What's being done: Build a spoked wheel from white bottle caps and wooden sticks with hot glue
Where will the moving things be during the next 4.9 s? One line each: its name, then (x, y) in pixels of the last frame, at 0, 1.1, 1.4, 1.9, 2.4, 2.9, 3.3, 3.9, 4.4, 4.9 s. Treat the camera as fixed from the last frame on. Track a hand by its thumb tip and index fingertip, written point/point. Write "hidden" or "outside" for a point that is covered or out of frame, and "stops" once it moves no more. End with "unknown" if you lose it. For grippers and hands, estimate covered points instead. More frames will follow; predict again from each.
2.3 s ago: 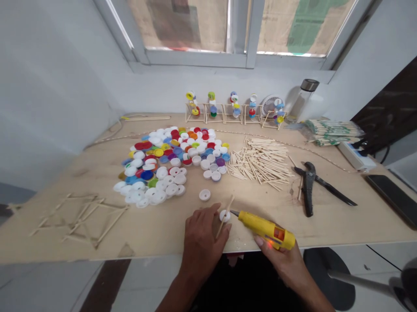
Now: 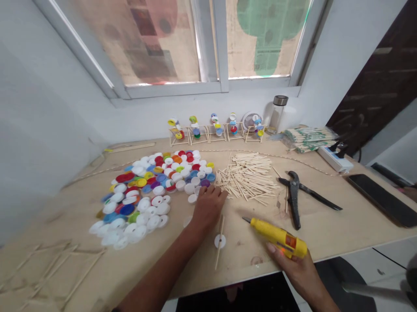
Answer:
yellow hot glue gun: (279, 237) (280, 238) (280, 236) (261, 255) (246, 263) (243, 263) (243, 263) (243, 263) (263, 244) (266, 242)
short wooden stick: hidden hidden hidden (202, 242) (205, 240) (206, 241) (206, 242) (205, 242) (206, 241) (211, 238)
left hand: (221, 198)/(224, 201) (218, 208)/(221, 212) (211, 215)/(214, 220) (203, 245)/(206, 246) (205, 244)/(206, 243) (205, 245)/(208, 245) (206, 246)/(208, 246) (205, 245)/(207, 245) (202, 247)/(204, 249) (202, 242)/(207, 244)
right hand: (268, 243)/(263, 235) (269, 243)/(266, 236) (268, 244)/(266, 235) (251, 265)/(255, 265) (237, 272)/(253, 281) (234, 269)/(250, 282) (235, 270)/(252, 283) (234, 269)/(249, 280) (249, 254)/(251, 251) (254, 251)/(252, 247)

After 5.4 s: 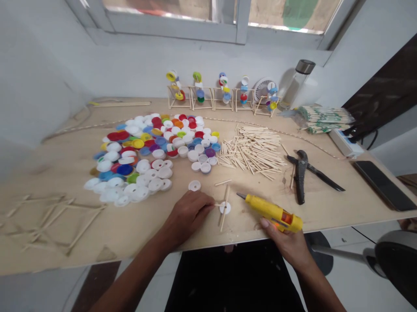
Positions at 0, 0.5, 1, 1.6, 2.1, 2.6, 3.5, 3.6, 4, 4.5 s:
short wooden stick: (218, 205) (218, 206) (218, 205) (218, 206) (218, 206) (217, 206) (218, 207) (217, 208) (211, 212) (211, 213)
left hand: (210, 206)/(213, 209) (211, 205)/(213, 209) (210, 205)/(213, 210) (211, 205)/(214, 210) (210, 205)/(213, 210) (211, 206)/(213, 212) (213, 208)/(216, 212) (212, 209)/(215, 213) (204, 213)/(207, 216) (223, 185)/(223, 188)

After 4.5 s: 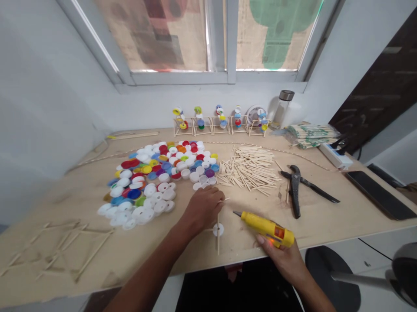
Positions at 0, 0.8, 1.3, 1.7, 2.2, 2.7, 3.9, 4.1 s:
yellow hot glue gun: (268, 229) (267, 230) (268, 230) (268, 229) (260, 240) (257, 243) stops
short wooden stick: (225, 199) (215, 213) (206, 226) (209, 229) (215, 228) (214, 229) stops
left hand: (221, 203)/(222, 206) (218, 193)/(219, 196) (207, 231)/(206, 224) (212, 235)/(212, 234) (214, 235)/(217, 230) (213, 238)/(215, 232) stops
right hand: (257, 235)/(255, 232) (258, 238)/(257, 234) (257, 238)/(256, 235) (257, 237)/(256, 237) (248, 252)/(257, 255) (245, 253)/(256, 259) (244, 250)/(254, 257) (244, 252)/(253, 257)

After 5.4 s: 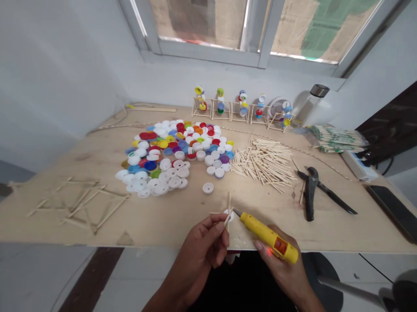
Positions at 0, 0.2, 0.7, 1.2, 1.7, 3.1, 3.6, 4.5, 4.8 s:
yellow hot glue gun: (268, 237) (268, 237) (268, 236) (270, 234) (328, 222) (324, 210) stops
short wooden stick: (229, 217) (228, 217) (228, 216) (226, 221) (230, 223) (238, 230) (240, 214) (234, 213) (234, 213)
left hand: (227, 222)/(228, 220) (227, 222)/(228, 220) (227, 222)/(228, 219) (228, 225)/(230, 222) (228, 228)/(230, 224) (235, 240)/(234, 243) (211, 225)/(216, 224) (215, 216)/(222, 215) (214, 216)/(222, 215)
right hand: (255, 242)/(264, 250) (255, 241)/(264, 248) (256, 239)/(263, 247) (257, 238)/(264, 246) (317, 224)/(318, 224) (236, 237)/(232, 236) (244, 218)/(243, 222) (238, 214)/(237, 219) (238, 215)/(237, 220)

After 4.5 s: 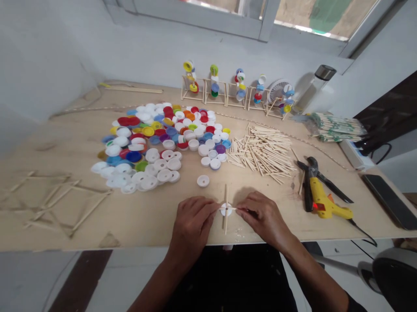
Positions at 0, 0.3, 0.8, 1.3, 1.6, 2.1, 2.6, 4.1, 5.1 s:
short wooden stick: (233, 209) (233, 209) (231, 209) (230, 210) (228, 211) (230, 214) (247, 217) stops
left hand: (212, 212)/(220, 210) (211, 212)/(220, 210) (210, 212)/(219, 211) (209, 212)/(220, 211) (209, 212)/(220, 212) (209, 213)/(220, 211) (224, 228)/(231, 209) (203, 187)/(209, 177) (209, 208)/(218, 201)
right hand: (238, 209)/(236, 214) (237, 210)/(236, 215) (237, 209)/(238, 217) (237, 210)/(237, 215) (237, 210)/(236, 215) (237, 210)/(237, 215) (259, 214)/(253, 213) (262, 214)/(255, 215) (263, 209)/(256, 211)

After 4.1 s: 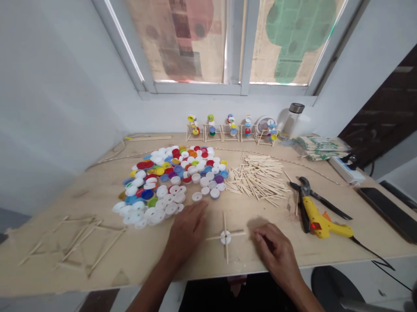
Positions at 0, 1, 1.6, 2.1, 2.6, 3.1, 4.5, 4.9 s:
short wooden stick: hidden hidden hidden hidden hidden (233, 238) (229, 240) (218, 255)
small bunch of wooden sticks: hidden hidden (236, 183) (234, 204) (236, 213) stops
left hand: (204, 215)/(209, 206) (209, 234)/(217, 227) (201, 243)/(207, 238) (200, 241)/(206, 238) (204, 242)/(208, 238) (200, 249)/(205, 243) (214, 254)/(219, 248) (216, 256)/(216, 267)
right hand: (258, 237)/(253, 239) (259, 232)/(253, 235) (234, 188)/(233, 184) (240, 204)/(238, 206) (244, 214)/(241, 216) (237, 242)/(232, 241) (237, 245)/(233, 248) (236, 261)/(230, 261)

